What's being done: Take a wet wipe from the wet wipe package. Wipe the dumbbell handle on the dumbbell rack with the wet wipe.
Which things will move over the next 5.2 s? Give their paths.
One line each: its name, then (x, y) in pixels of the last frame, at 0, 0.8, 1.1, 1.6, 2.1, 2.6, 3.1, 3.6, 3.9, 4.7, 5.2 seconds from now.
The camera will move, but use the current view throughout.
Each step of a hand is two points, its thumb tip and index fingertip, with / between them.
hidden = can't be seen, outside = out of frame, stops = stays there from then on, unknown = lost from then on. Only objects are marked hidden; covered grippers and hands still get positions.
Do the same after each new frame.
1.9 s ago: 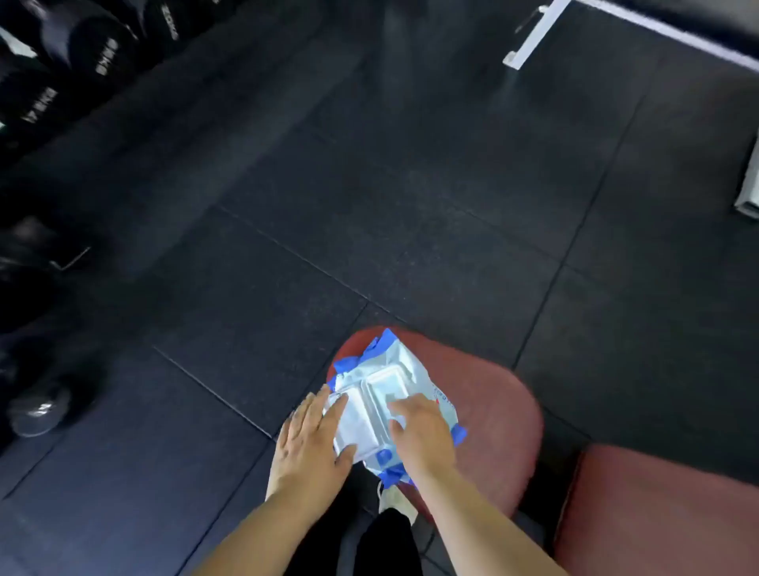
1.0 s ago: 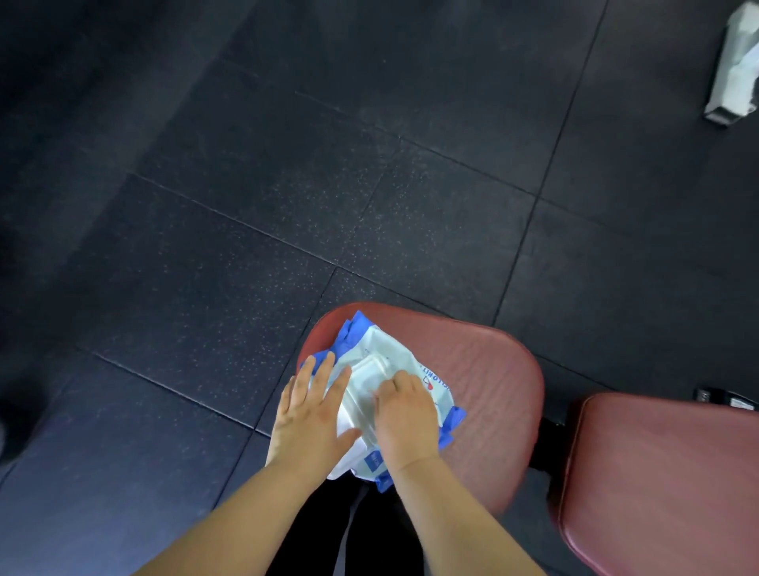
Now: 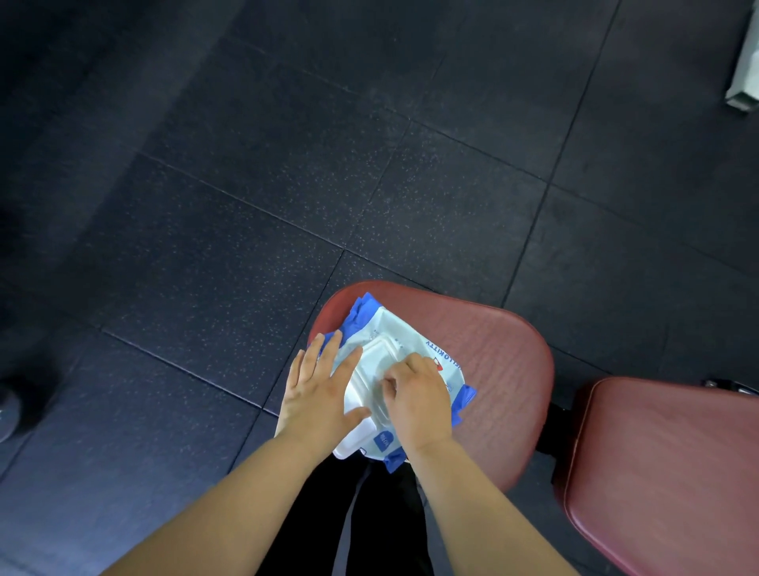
white wet wipe: hidden (412, 361) (413, 374) (479, 363) (607, 364) (447, 350) outside hidden hidden hidden outside
left hand: (372, 389)/(356, 325) (375, 389)/(370, 320) (387, 393)/(379, 328) (388, 394)/(379, 328) (510, 334)/(486, 256) (363, 266)/(447, 291) outside unknown
right hand: (380, 391)/(387, 393) (410, 361)/(409, 360) (414, 364)/(409, 369) (515, 314)/(499, 321) (602, 281)/(571, 316) (630, 182)/(448, 257) (61, 500)/(34, 472) unknown

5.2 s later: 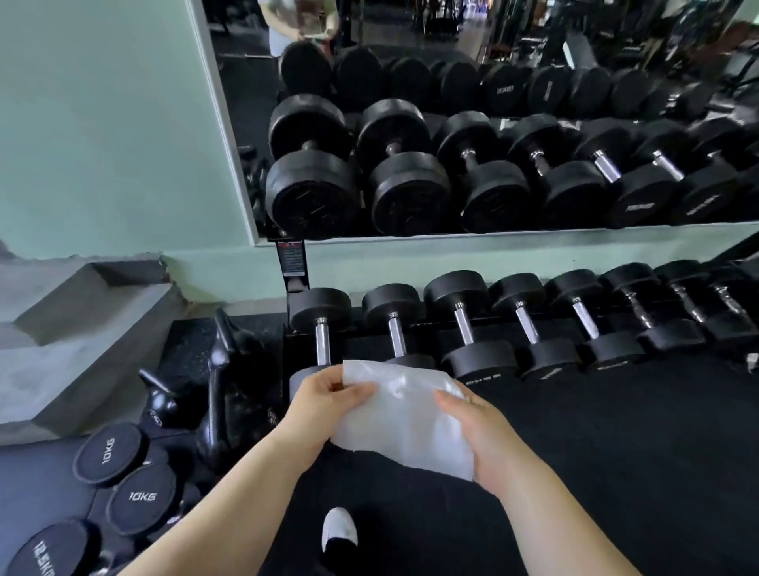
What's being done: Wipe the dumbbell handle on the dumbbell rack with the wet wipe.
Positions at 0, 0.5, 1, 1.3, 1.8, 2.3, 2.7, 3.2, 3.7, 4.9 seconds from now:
white wet wipe: (403, 417) (388, 227) (332, 110) (303, 161) (300, 176) (303, 173) (300, 167) (300, 160) (353, 158) (318, 158)
left hand: (373, 386)/(378, 383) (339, 214)/(346, 208) (314, 150)/(309, 153) (312, 151)/(308, 153) (311, 150)/(308, 153) (310, 150)/(309, 149) (310, 151)/(308, 152) (312, 150)/(308, 143) (312, 151)/(309, 151) (312, 151)/(308, 144)
right hand: (431, 391)/(419, 379) (402, 212)/(398, 208) (334, 110)/(323, 98) (317, 160)/(291, 163) (339, 184)/(314, 185) (309, 164)/(293, 174) (333, 154)/(306, 162) (330, 158)/(303, 160) (359, 156)/(349, 158) (309, 150)/(311, 158)

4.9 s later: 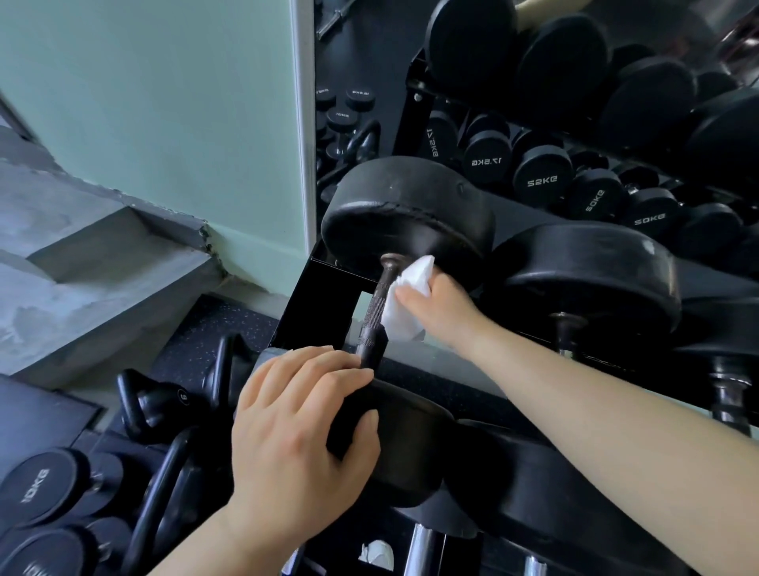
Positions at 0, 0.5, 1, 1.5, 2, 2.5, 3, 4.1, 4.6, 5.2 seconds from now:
white wet wipe: (407, 297) (397, 305) (388, 339) (420, 313) (374, 305) (349, 298) (362, 317) (365, 289) (374, 298) (374, 325)
left hand: (367, 395)/(367, 368) (366, 398)/(366, 368) (364, 397)/(368, 370) (377, 385)/(388, 359) (379, 296)/(353, 296) (374, 290)/(360, 292) (368, 332)/(367, 324) (358, 296)/(363, 292) (361, 295)/(377, 301) (363, 320)/(372, 312)
right hand: (392, 282)/(394, 285) (385, 305)/(384, 281) (376, 335)/(378, 333) (410, 311)/(402, 308) (408, 285)/(409, 261) (422, 337)/(401, 355) (420, 349)/(408, 364) (419, 348)/(407, 364) (417, 344)/(408, 365) (420, 350)/(407, 364)

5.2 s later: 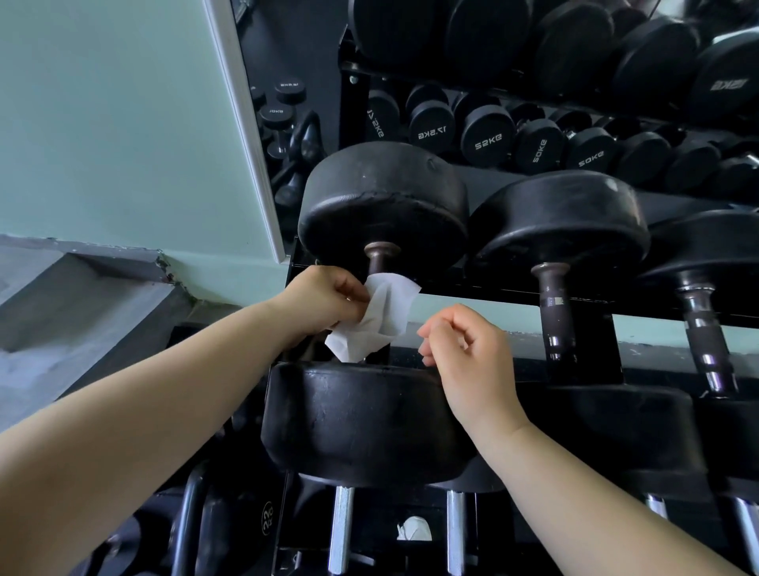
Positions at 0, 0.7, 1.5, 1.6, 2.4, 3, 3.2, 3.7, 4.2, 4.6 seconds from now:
white wet wipe: (375, 316) (331, 318) (360, 300) (352, 335) (354, 319) (349, 325) (357, 299) (351, 324) (383, 303) (605, 402)
left hand: (362, 313)/(371, 303) (333, 301)/(336, 295) (360, 287)/(368, 283) (361, 323)/(363, 323) (365, 298)/(372, 298) (357, 305)/(359, 304) (361, 282)/(369, 278) (355, 323)/(362, 321) (344, 271)/(368, 262) (564, 354)/(609, 356)
right hand: (431, 329)/(420, 346) (432, 330)/(419, 345) (427, 326)/(418, 348) (426, 326)/(420, 349) (429, 329)/(419, 348) (430, 327)/(418, 347) (429, 331)/(420, 351) (435, 331)/(422, 348) (438, 276)/(427, 258) (584, 380)/(563, 355)

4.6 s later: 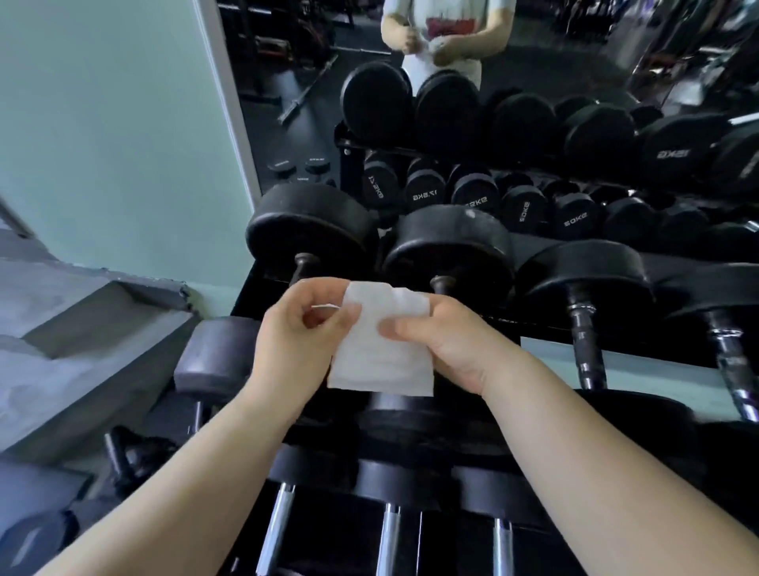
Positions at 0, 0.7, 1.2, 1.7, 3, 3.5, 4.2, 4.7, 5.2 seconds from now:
white wet wipe: (383, 338) (431, 315) (432, 318) (428, 346) (455, 329) (460, 308) (453, 342) (472, 316) (373, 304)
left hand: (353, 302)/(357, 291) (439, 362)/(435, 348) (434, 349)/(435, 342) (426, 340)/(425, 353) (426, 339)/(428, 352) (426, 340)/(428, 351) (426, 339)/(427, 352) (432, 328)/(438, 315) (375, 293)/(372, 301)
right hand: (373, 324)/(365, 309) (440, 316)/(426, 306) (444, 317)/(434, 317) (439, 334)/(424, 336) (445, 332)/(451, 333) (450, 308)/(453, 310) (445, 356)/(461, 354) (461, 314)/(458, 307) (470, 311)/(462, 309)

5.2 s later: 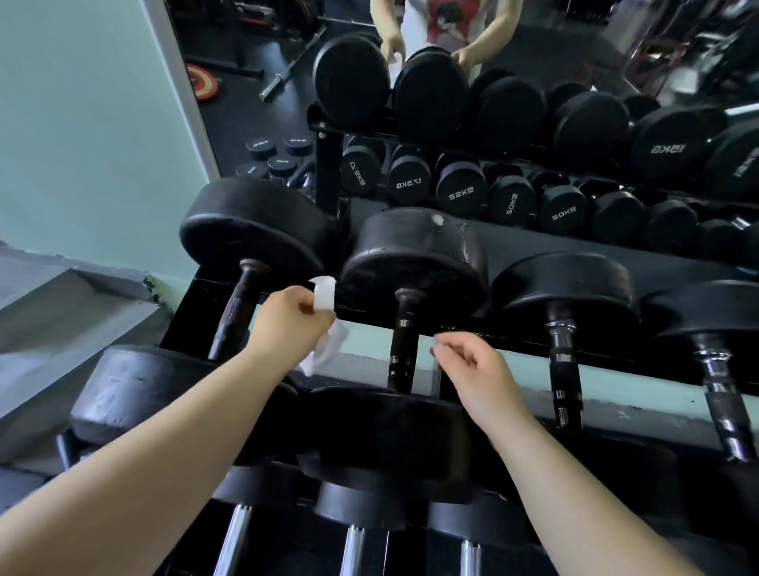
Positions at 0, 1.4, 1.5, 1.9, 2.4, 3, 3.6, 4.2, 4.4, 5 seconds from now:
white wet wipe: (324, 324) (389, 344) (380, 365) (390, 337) (384, 318) (377, 364) (384, 349) (368, 319) (359, 315) (632, 358)
left hand: (327, 310)/(322, 321) (408, 333)/(400, 331) (398, 357)/(393, 354) (395, 347)/(402, 331) (384, 320)/(401, 319) (373, 359)/(389, 352) (379, 356)/(405, 353) (359, 329)/(376, 315) (348, 318)/(375, 291) (530, 369)/(581, 368)
right hand: (434, 337)/(424, 333) (445, 350)/(429, 357) (445, 350)/(429, 356) (448, 348)/(432, 354) (446, 351)/(431, 356) (443, 352)/(427, 357) (445, 353)/(431, 361) (454, 349)/(448, 337) (444, 332)/(450, 310) (645, 348)/(649, 334)

